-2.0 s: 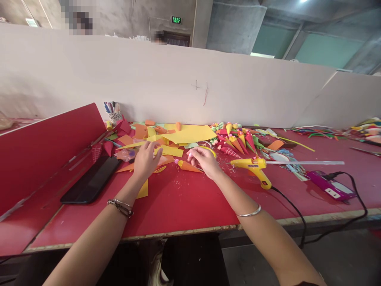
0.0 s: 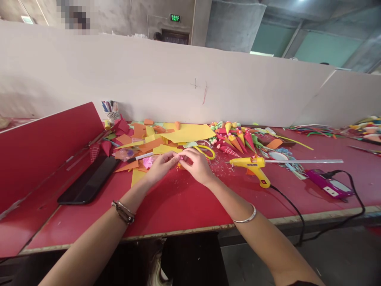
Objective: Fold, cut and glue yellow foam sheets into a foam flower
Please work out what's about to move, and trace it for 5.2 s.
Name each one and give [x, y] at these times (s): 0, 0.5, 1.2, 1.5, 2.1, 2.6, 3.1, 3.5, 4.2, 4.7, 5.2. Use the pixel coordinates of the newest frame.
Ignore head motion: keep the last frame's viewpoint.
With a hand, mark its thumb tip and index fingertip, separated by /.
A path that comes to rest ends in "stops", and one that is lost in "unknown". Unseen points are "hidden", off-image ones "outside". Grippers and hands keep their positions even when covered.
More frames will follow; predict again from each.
left hand: [181, 156]/[180, 163] [165, 146]/[168, 149] [167, 148]/[165, 158] [163, 145]/[164, 152] [161, 145]/[163, 148] [156, 143]/[160, 149] [152, 140]/[155, 152] [155, 141]/[159, 146] [152, 140]/[156, 148] [160, 146]/[160, 139] [161, 147]/[162, 141]
right hand: [180, 159]/[176, 159] [199, 143]/[195, 145] [190, 149]/[191, 151] [198, 143]/[194, 154] [193, 147]/[191, 145] [197, 144]/[193, 142] [196, 144]/[193, 147] [197, 143]/[192, 146] [193, 147]/[193, 146] [197, 144]/[193, 143] [199, 142]/[194, 148]

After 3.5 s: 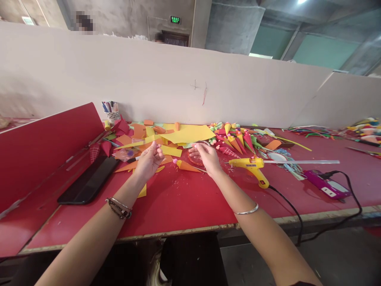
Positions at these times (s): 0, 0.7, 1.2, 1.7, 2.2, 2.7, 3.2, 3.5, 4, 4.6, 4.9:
left hand: [156, 141]/[160, 146] [152, 140]/[156, 149] [160, 146]/[161, 140] [162, 147]/[163, 141] [162, 148]/[164, 144] [161, 145]/[161, 150] [158, 144]/[159, 149] [159, 146]/[162, 145] [161, 147]/[164, 142] [164, 150]/[166, 142] [160, 145]/[164, 144]
right hand: [197, 144]/[192, 147] [192, 147]/[193, 147] [196, 144]/[193, 143] [199, 143]/[194, 148] [194, 146]/[190, 147] [191, 150]/[192, 151] [188, 153]/[188, 152] [191, 149]/[187, 151] [188, 153]/[187, 154] stops

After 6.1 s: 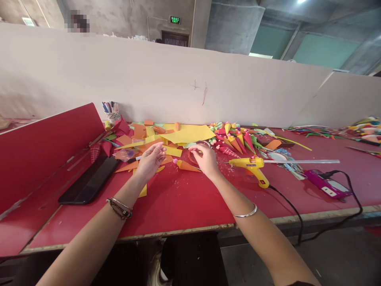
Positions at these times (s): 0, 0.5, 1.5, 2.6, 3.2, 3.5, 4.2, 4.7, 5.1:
orange and yellow foam cone flower: [186, 166] [186, 166] [186, 166] [184, 158] [184, 151] [174, 155] [170, 152] [173, 155] [172, 156]
left hand: [162, 146]/[164, 145] [169, 152]/[170, 147] [165, 148]/[166, 150] [116, 171]/[109, 160] [185, 160]/[188, 161] [183, 159]/[184, 161] [177, 155]/[177, 160] [178, 160]/[175, 163] [177, 162]/[176, 162]
right hand: [193, 150]/[189, 151] [192, 150]/[186, 152] [184, 158]/[185, 156] [183, 162]/[185, 161] [184, 155]/[183, 151] [179, 161]/[177, 155] [185, 156]/[181, 148] [186, 154]/[184, 150] [185, 155]/[181, 151]

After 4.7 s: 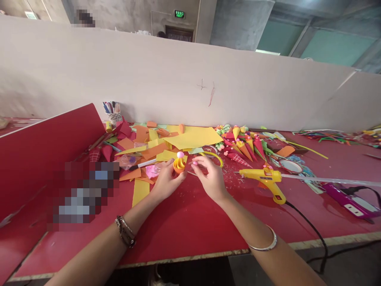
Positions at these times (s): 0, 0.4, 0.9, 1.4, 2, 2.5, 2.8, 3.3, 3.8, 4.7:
orange and yellow foam cone flower: [179, 166] [179, 167] [180, 168] [181, 168] [181, 167] [188, 164] [186, 166] stops
small pink clay ball: [195, 163] [191, 165] [189, 166] [187, 167] [187, 166] [195, 163] [194, 165] stops
left hand: [184, 171]/[181, 174] [183, 173]/[182, 173] [182, 174]/[183, 173] [182, 175]/[183, 175] [184, 174]/[185, 171] [130, 176]/[137, 165] [71, 202]/[68, 186] [75, 205]/[70, 189] [73, 205]/[63, 186] unknown
right hand: [194, 166]/[191, 161] [193, 168]/[189, 163] [191, 169]/[188, 167] [190, 169]/[186, 166] [186, 174]/[186, 159] [188, 169]/[188, 163] [187, 171]/[186, 165] [188, 170]/[187, 164] [187, 171]/[185, 164] [186, 173]/[185, 165]

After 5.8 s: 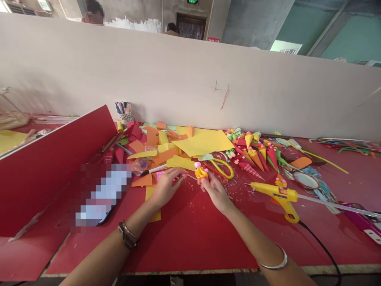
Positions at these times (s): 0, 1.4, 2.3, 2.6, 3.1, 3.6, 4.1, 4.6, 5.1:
small pink clay ball: hidden [183, 176] hidden hidden hidden [177, 170] [173, 168] [179, 172] [184, 177]
left hand: [185, 177]/[187, 178] [186, 176]/[185, 180] [181, 172]/[181, 179] [181, 172]/[182, 176] [181, 172]/[183, 178] [178, 170]/[178, 168] [175, 167]/[175, 171] [169, 164]/[174, 173] [176, 168]/[180, 171]

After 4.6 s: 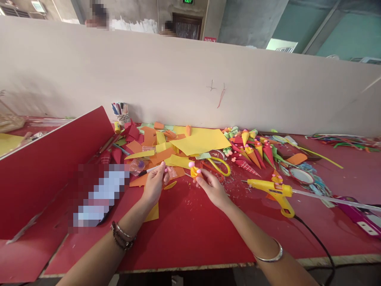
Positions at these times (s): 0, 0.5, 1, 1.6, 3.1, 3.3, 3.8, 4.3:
orange and yellow foam cone flower: [195, 172] [193, 173] [194, 174] [191, 176] [190, 177] stops
small pink clay ball: [199, 171] [198, 171] [197, 171] [195, 174] [193, 175] [194, 175] [194, 176] [193, 178]
small pink clay ball: [176, 171] [181, 176] [187, 181] [187, 182] [187, 181] [188, 181] [188, 182] [186, 184]
left hand: [166, 164]/[171, 172] [173, 167]/[177, 170] [188, 181]/[188, 180] [188, 183]/[189, 181] [188, 185]/[188, 182] [186, 183]/[188, 182] [188, 184]/[187, 182] [188, 185]/[187, 186]
right hand: [197, 177]/[194, 171] [196, 177]/[193, 172] [197, 178]/[191, 176] [195, 180]/[192, 175] [194, 181]/[190, 175] [194, 181]/[191, 175] [193, 182]/[190, 175] [193, 184]/[189, 176]

